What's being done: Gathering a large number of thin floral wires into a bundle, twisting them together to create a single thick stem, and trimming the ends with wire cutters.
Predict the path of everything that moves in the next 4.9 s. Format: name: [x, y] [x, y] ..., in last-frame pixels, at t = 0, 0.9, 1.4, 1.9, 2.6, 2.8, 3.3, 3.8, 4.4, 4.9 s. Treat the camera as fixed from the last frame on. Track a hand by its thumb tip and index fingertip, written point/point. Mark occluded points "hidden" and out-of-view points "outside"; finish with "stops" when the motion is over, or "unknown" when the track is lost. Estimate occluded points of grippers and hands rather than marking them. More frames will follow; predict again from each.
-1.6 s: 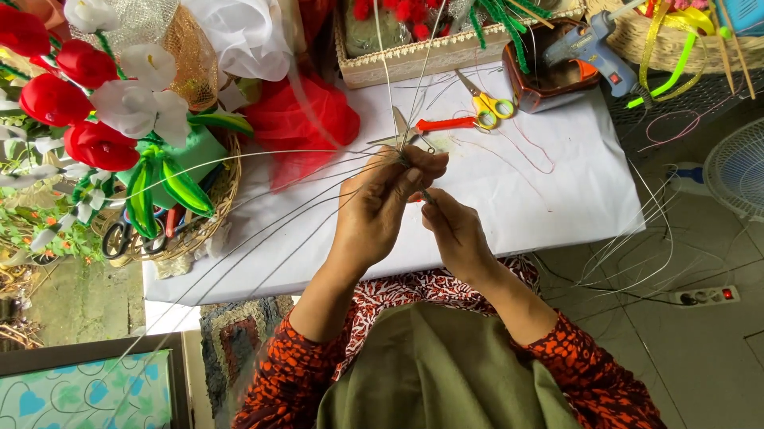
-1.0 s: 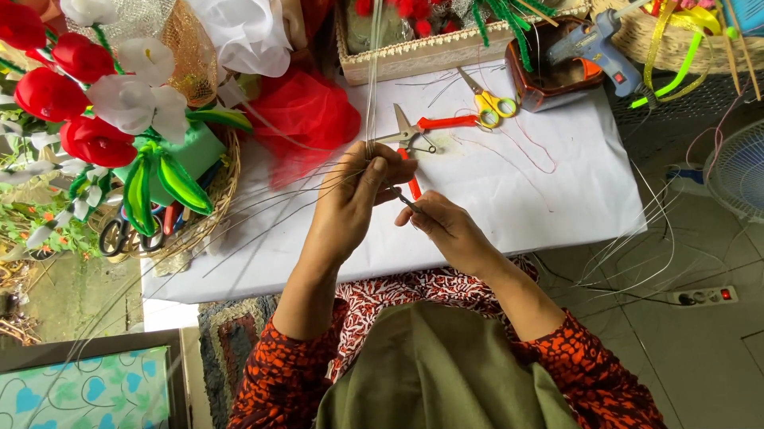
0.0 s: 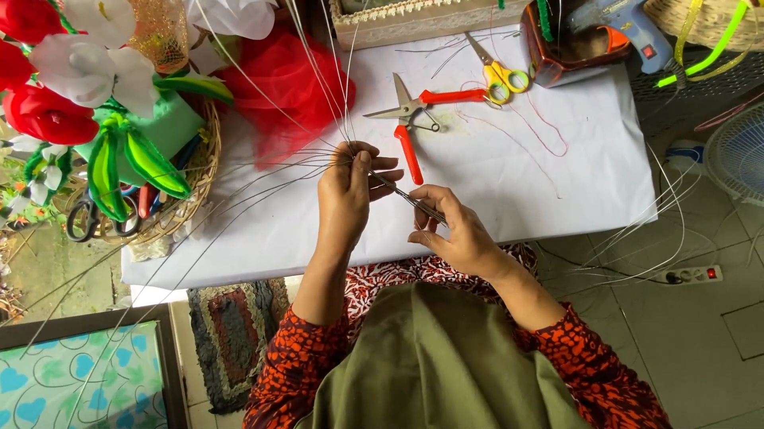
bundle of thin floral wires: [355, 160] [352, 178] [341, 177] [341, 177] [330, 173] [330, 175] [331, 180] [331, 186] [317, 177] [319, 176]
left hand: [363, 155]/[377, 153] [359, 174]/[375, 168] [342, 168]/[356, 160] [343, 169]/[358, 162] [330, 163]/[345, 155] [327, 165]/[342, 155] [333, 171]/[350, 163] [332, 179]/[354, 174] [315, 164]/[332, 153] [316, 166]/[334, 155]
right hand: [409, 236]/[414, 192] [434, 193]/[425, 186] [419, 205]/[429, 183] [425, 205]/[420, 192] [419, 209]/[432, 192] [414, 209]/[427, 196] [432, 200]/[437, 189] [423, 224]/[420, 218] [421, 210]/[422, 187] [423, 203]/[423, 195]

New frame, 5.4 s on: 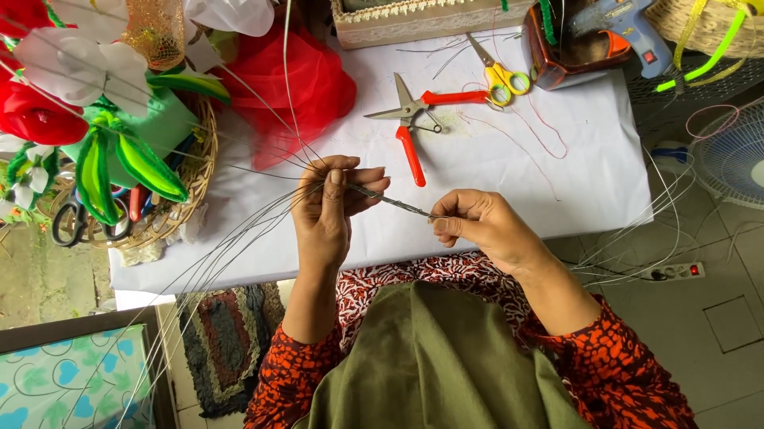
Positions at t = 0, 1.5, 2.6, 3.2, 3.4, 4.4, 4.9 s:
bundle of thin floral wires: [330, 180] [345, 181] [347, 186] [335, 179] [342, 179] [334, 180] [342, 193]
left hand: [334, 170]/[352, 161] [351, 175]/[356, 175] [357, 183]/[371, 187] [338, 172]/[348, 174] [345, 173]/[355, 176] [334, 172]/[346, 173] [352, 187]/[364, 187]
right hand: [435, 221]/[434, 219] [457, 204]/[457, 211] [443, 206]/[450, 192] [436, 215]/[433, 195] [440, 210]/[432, 210] [432, 218]/[435, 199] [449, 208]/[450, 201]

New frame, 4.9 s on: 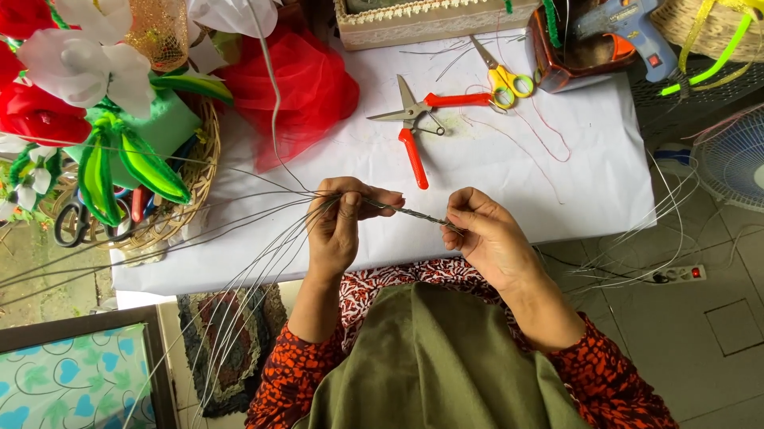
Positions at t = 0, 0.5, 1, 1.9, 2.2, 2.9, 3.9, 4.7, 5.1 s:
bundle of thin floral wires: [344, 197] [333, 180] [339, 188] [328, 176] [330, 176] [318, 176] [287, 159] [283, 123] [281, 124]
red-handled wire cutters: [417, 113] [417, 113] [417, 113] [417, 113] [417, 113] [417, 113] [412, 121] [462, 163] [457, 161]
left hand: [354, 191]/[367, 191] [335, 175]/[348, 176] [343, 180]/[357, 180] [330, 168]/[343, 168] [332, 169]/[343, 170] [318, 170]/[328, 168] [286, 150]/[296, 148] [283, 109]/[293, 111] [281, 109]/[291, 112]
right hand: [451, 212]/[452, 205] [451, 211]/[455, 198] [439, 209]/[440, 197] [432, 221]/[441, 203] [438, 213]/[441, 206] [449, 203]/[446, 183] [405, 158]/[428, 120] [472, 163]/[464, 136] [474, 156]/[461, 136]

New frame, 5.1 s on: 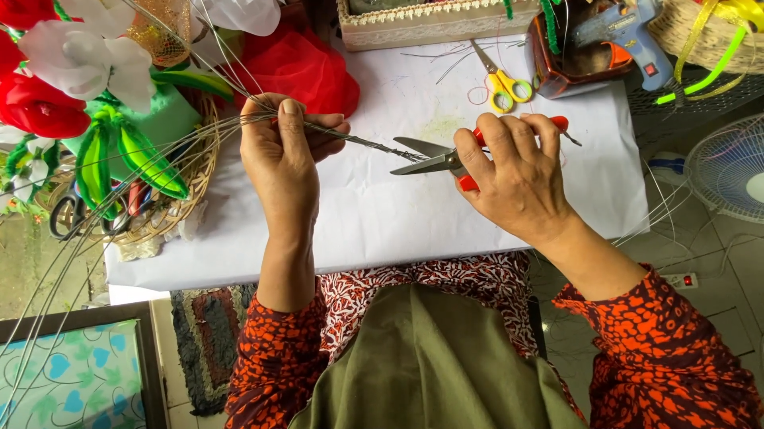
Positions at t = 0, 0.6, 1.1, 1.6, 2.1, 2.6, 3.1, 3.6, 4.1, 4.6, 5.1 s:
bundle of thin floral wires: [285, 117] [277, 119] [281, 120] [286, 116] [288, 123] [288, 128] [289, 116] [292, 112] [300, 120] [306, 138] [327, 140]
red-handled wire cutters: [458, 160] [451, 166] [454, 178] [454, 191] [458, 180] [454, 191] [454, 121] [449, 102] stops
left hand: [285, 102]/[295, 106] [277, 105]/[289, 109] [277, 107]/[290, 109] [283, 107]/[292, 106] [285, 114]/[298, 114] [283, 124]/[299, 121] [287, 105]/[296, 106] [292, 100]/[301, 100] [299, 110]/[309, 111] [304, 128]/[314, 128] [331, 130]/[345, 131]
right hand: [475, 155]/[463, 135] [473, 161]/[458, 145] [452, 193]/[446, 173] [442, 220]/[443, 188] [447, 216]/[454, 178] [442, 227]/[449, 196] [427, 151]/[459, 123] [427, 125]/[424, 116] [430, 168]/[427, 160] [436, 159]/[431, 166] [432, 166]/[429, 169]

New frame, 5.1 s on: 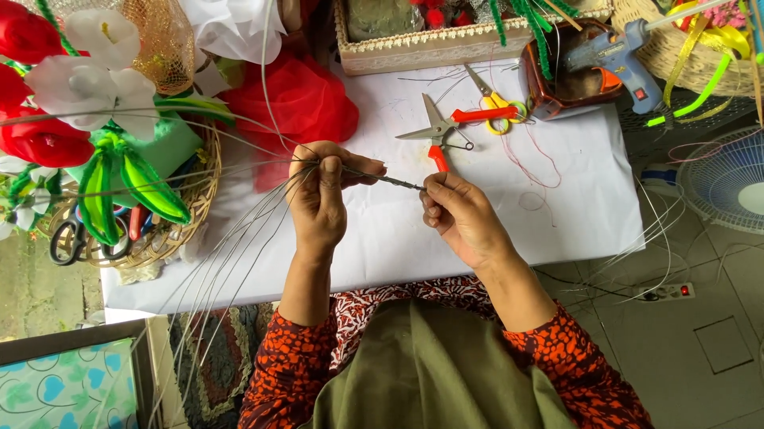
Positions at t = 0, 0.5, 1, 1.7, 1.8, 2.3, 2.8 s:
bundle of thin floral wires: [326, 164] [347, 148] [410, 179] [390, 170] [396, 170] [407, 178] [404, 168]
left hand: [330, 157]/[344, 156] [361, 146]/[372, 144] [419, 185]/[422, 199] [394, 180]/[411, 182] [400, 181]/[416, 185] [416, 187]/[428, 184] [407, 180]/[425, 179]
right hand: [429, 186]/[426, 189] [422, 227]/[405, 218] [429, 157]/[428, 151] [414, 164]/[405, 131] [399, 177]/[398, 122] [409, 141]/[378, 144] [423, 118]/[376, 142]

